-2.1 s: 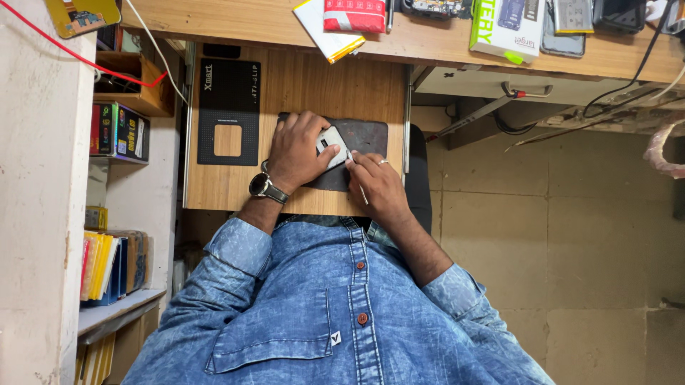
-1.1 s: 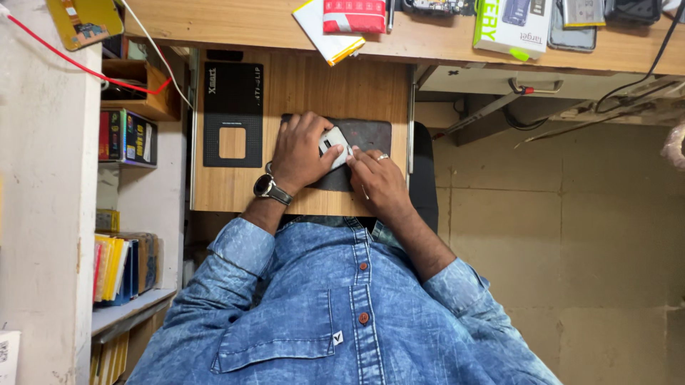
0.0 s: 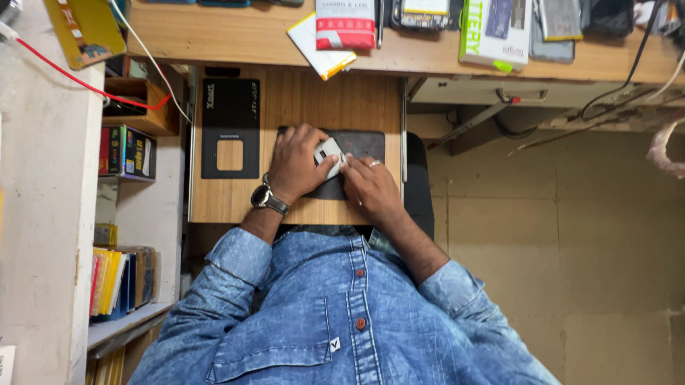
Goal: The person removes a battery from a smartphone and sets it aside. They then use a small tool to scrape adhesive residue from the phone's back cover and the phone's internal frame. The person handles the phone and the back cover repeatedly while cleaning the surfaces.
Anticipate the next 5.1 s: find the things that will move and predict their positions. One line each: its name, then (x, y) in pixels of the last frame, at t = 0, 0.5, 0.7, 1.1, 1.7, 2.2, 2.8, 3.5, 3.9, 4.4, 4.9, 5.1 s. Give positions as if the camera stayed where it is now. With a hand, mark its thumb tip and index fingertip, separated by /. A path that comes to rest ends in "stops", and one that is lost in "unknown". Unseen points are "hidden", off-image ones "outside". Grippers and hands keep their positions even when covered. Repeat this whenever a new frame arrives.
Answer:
right hand: (351, 186)/(346, 168) (351, 184)/(346, 168) (351, 185)/(346, 169) (351, 184)/(346, 169) (350, 183)/(346, 171) (350, 179)/(344, 167) (347, 177)/(342, 165) (344, 174)/(341, 164) (342, 173)/(339, 161) stops

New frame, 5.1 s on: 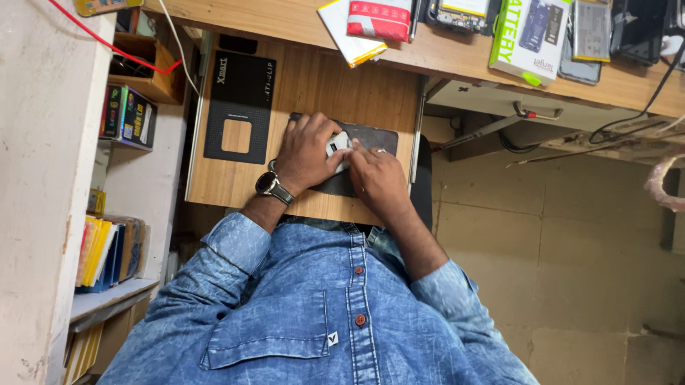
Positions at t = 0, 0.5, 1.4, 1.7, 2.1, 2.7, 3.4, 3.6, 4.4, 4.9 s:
right hand: (354, 164)/(353, 157) (354, 164)/(353, 156) (349, 161)/(349, 152) (349, 163)/(348, 151) (352, 164)/(354, 158) (343, 160)/(344, 154) (343, 164)/(348, 163) (343, 161)/(346, 160) (341, 161)/(348, 162) (350, 178)/(358, 178)

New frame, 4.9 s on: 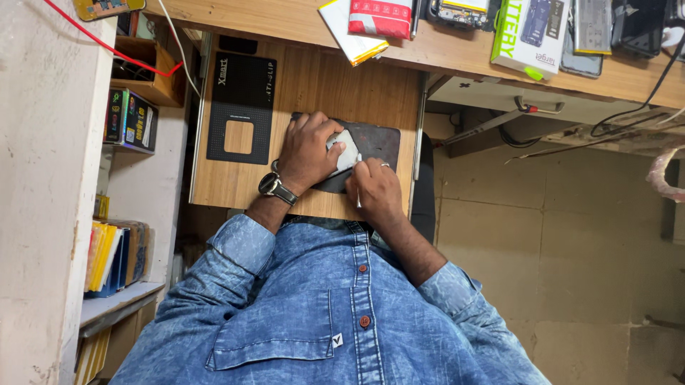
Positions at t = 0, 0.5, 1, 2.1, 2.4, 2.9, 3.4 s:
right hand: (351, 177)/(359, 177) (352, 176)/(359, 175) (353, 174)/(359, 174) (364, 191)/(361, 174) stops

